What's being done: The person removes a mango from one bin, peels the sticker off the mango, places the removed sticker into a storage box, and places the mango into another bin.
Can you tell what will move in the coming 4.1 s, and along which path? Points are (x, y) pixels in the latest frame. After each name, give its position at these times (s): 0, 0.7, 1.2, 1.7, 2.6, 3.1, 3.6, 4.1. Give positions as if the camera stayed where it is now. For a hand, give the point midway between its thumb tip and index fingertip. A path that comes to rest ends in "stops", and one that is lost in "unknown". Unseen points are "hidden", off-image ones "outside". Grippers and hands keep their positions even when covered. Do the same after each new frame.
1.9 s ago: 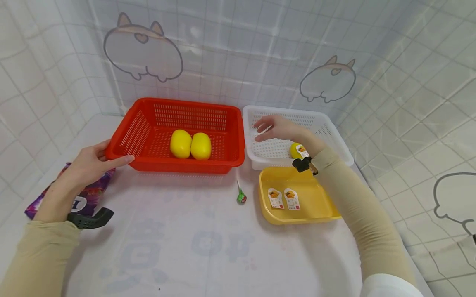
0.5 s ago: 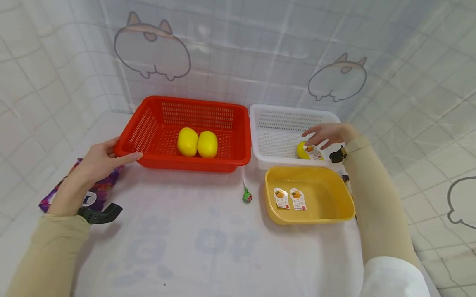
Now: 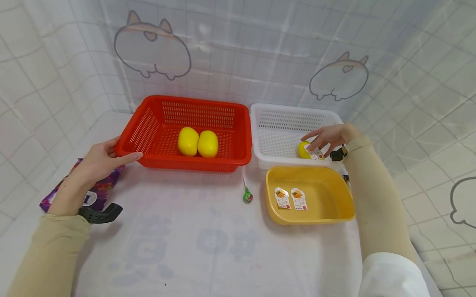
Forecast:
yellow mango: (306, 151) (307, 151) (307, 149) (306, 146) (304, 140) stops
white sticker with a mango picture: (315, 152) (313, 150) (311, 149) (309, 144) (307, 136) stops
right hand: (299, 145) (298, 147) (298, 146) (297, 143) (298, 136) stops

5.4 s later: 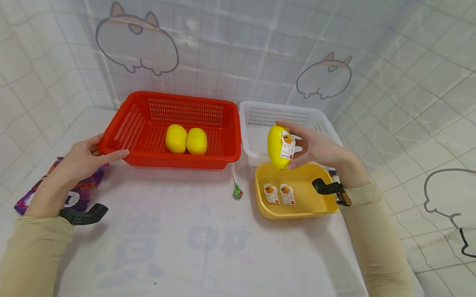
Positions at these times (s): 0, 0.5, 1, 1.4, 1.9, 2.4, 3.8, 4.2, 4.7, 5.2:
yellow mango: (280, 147) (273, 157) (262, 170) (246, 183) (230, 196) (217, 209) (214, 213) (215, 212) (216, 212) hidden
white sticker with a mango picture: (287, 146) (281, 156) (269, 169) (251, 183) (234, 198) (220, 211) (214, 211) (216, 209) stops
left hand: (108, 141) (108, 141) (105, 140) (105, 140) (104, 139) (144, 142) (202, 210) (207, 212) (208, 211) unknown
right hand: (275, 145) (268, 154) (257, 168) (239, 183) (219, 198) (208, 211) (207, 211) (209, 210) (215, 201) (212, 198)

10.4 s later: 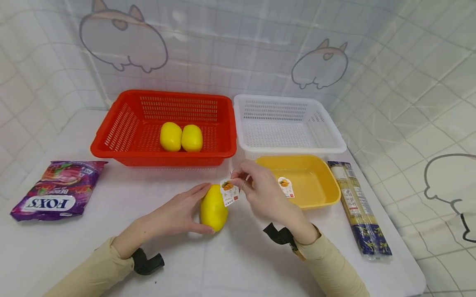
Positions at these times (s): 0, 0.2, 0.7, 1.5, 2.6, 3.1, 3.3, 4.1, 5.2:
white sticker with a mango picture: (230, 191) (233, 190) (243, 180) (254, 180) (268, 177) (273, 180) (279, 181) (297, 183) (302, 187)
right hand: (225, 184) (228, 180) (237, 170) (248, 171) (262, 169) (266, 170) (271, 172) (289, 175) (296, 181)

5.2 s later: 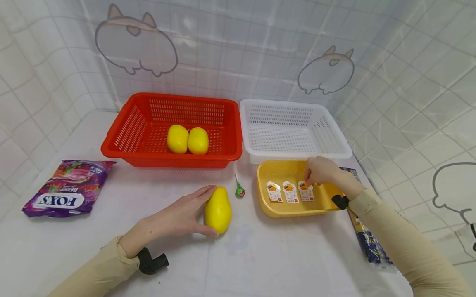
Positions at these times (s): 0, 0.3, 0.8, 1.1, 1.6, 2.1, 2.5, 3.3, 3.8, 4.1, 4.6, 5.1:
right hand: (301, 185) (300, 185) (301, 186) (302, 186) (302, 186) (302, 184) (300, 181) (261, 187) (229, 198) (221, 202) (213, 205) (210, 203)

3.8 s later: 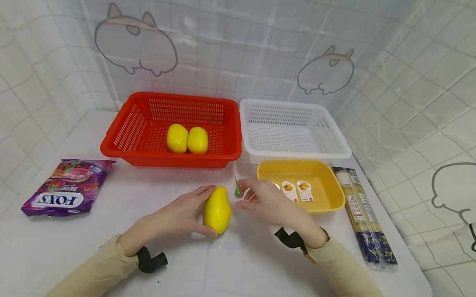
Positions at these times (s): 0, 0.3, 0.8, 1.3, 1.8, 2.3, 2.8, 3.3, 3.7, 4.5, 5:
left hand: (209, 211) (210, 211) (210, 212) (209, 212) (197, 202) (177, 176) (130, 136) (111, 136) stops
right hand: (229, 198) (220, 202) (212, 204) (209, 203) (209, 204) (208, 204) (206, 204) (205, 204) (203, 205) (204, 202) (205, 194)

